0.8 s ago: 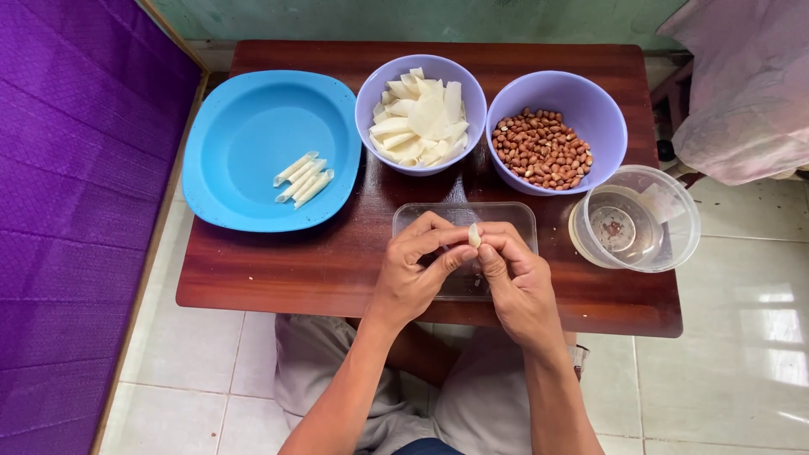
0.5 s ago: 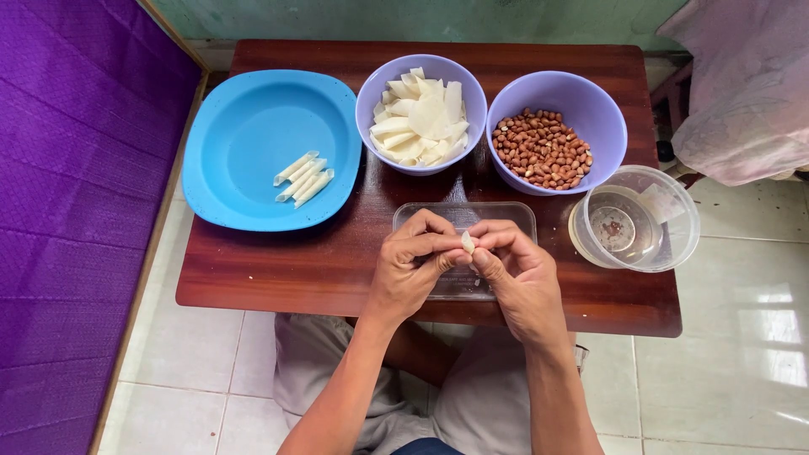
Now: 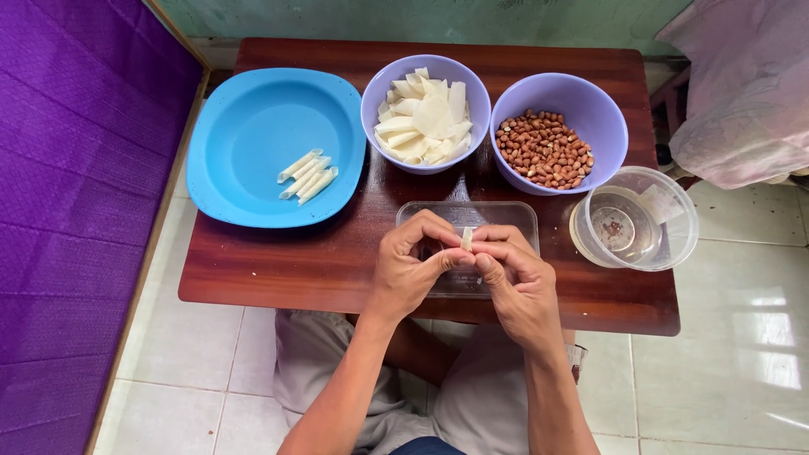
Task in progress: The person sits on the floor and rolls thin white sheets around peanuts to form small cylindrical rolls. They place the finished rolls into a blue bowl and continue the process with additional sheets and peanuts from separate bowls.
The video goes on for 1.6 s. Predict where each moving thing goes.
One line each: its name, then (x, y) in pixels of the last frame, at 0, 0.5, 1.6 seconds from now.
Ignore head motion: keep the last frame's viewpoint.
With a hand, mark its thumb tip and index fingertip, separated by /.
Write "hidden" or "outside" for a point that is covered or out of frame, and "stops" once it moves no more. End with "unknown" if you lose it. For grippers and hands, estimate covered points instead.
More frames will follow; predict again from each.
rolled white sheet: (466, 239) (451, 252) (489, 249)
left hand: (475, 257)/(464, 246) (464, 267)/(464, 251) (451, 267)/(454, 259)
right hand: (474, 255)/(463, 248) (452, 267)/(447, 259) (494, 251)/(478, 252)

